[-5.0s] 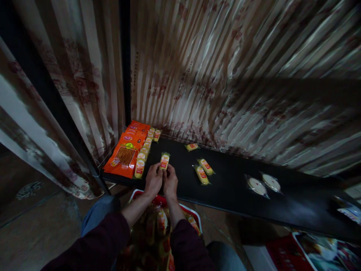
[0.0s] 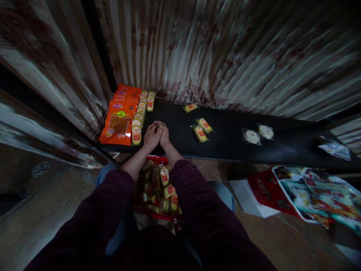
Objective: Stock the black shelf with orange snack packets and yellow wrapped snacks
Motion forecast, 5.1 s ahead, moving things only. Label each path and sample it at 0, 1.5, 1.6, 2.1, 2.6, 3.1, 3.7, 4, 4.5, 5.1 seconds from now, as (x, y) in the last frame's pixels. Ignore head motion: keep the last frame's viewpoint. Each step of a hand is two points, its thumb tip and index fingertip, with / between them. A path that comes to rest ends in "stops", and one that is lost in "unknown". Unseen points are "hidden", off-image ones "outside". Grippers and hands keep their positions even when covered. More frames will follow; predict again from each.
yellow wrapped snack with red label: hidden hidden hidden (157, 182) (156, 178) (156, 178) (160, 174) (161, 173) (159, 173) (159, 174)
left hand: (160, 127)/(160, 127) (151, 181)/(152, 174) (151, 180)/(153, 174) (155, 176)/(156, 170) (155, 173)/(154, 167) (154, 172)/(152, 167) (157, 176)/(156, 170) stops
right hand: (158, 126)/(153, 124) (160, 181)/(155, 174) (161, 181)/(156, 173) (163, 177)/(161, 170) (161, 178)/(160, 171) (159, 182)/(160, 173) (162, 180)/(163, 170) (162, 181)/(163, 170) (157, 183)/(160, 172) (165, 183)/(165, 172)

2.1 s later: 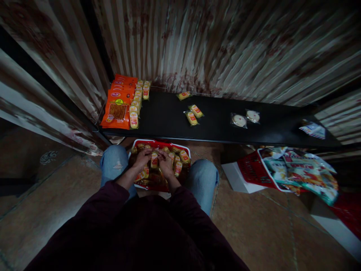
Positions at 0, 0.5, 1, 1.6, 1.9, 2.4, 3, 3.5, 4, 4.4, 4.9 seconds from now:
yellow wrapped snack with red label: (154, 160) (153, 156) (152, 155) (156, 152) stops
right hand: (159, 156)/(157, 151) (157, 156)/(157, 151) (155, 157)/(156, 151) (158, 156)/(159, 149) (157, 156)/(158, 148) (153, 157)/(156, 149) (160, 158)/(160, 149) (158, 158)/(155, 154) (153, 159)/(152, 156) (155, 159)/(153, 155) (159, 158)/(157, 155)

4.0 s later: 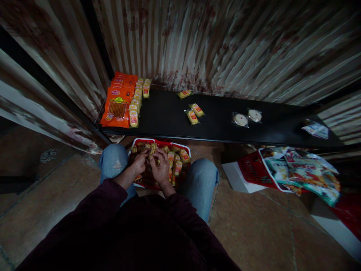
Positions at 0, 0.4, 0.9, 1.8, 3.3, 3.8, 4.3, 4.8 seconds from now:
yellow wrapped snack with red label: (152, 151) (153, 151) (155, 151) (157, 150) (155, 134) (153, 122) (153, 112) (152, 101)
right hand: (153, 158)/(152, 155) (155, 158)/(153, 154) (159, 158)/(157, 154) (157, 158)/(159, 153) (157, 141)/(160, 134) (156, 129)/(157, 123) (156, 118)/(158, 112) (155, 109)/(156, 102)

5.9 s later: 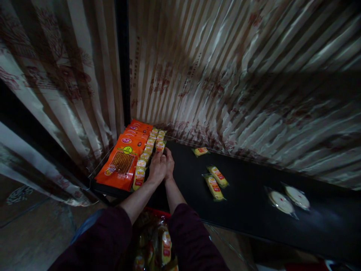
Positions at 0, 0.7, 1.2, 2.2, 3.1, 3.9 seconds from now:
left hand: (164, 157)/(166, 150) (163, 155)/(165, 148) (164, 156)/(167, 150) (164, 157)/(162, 150) (166, 174)/(167, 168) (163, 235)/(166, 218)
right hand: (162, 156)/(163, 148) (160, 154)/(161, 146) (160, 154)/(160, 148) (161, 155)/(161, 147) (166, 168)/(162, 161) (163, 216)/(160, 200)

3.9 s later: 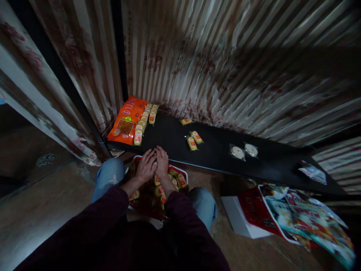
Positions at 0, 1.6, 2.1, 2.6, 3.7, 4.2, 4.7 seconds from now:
right hand: (157, 157)/(154, 149) (146, 177)/(148, 169) (145, 178)/(146, 170) (147, 177)/(145, 172) (154, 171)/(155, 166) (155, 173)/(154, 168) (156, 174)/(157, 169)

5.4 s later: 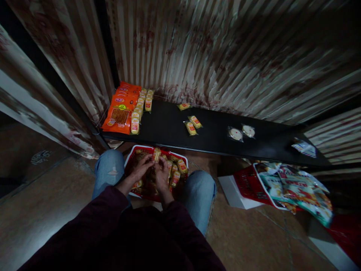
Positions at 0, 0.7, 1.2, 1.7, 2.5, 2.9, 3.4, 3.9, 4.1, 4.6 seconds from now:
yellow wrapped snack with red label: (156, 155) (153, 156) (152, 155) (152, 157) (157, 158) (158, 157) (159, 154) (157, 148) (157, 145) (155, 133)
right hand: (157, 162)/(159, 158) (154, 164)/(155, 159) (155, 166)/(153, 161) (157, 165)/(155, 163) (159, 165)/(160, 161) (159, 165)/(161, 159) (161, 160)/(161, 155) (160, 154)/(161, 147) (159, 150)/(160, 144) (158, 139)/(159, 133)

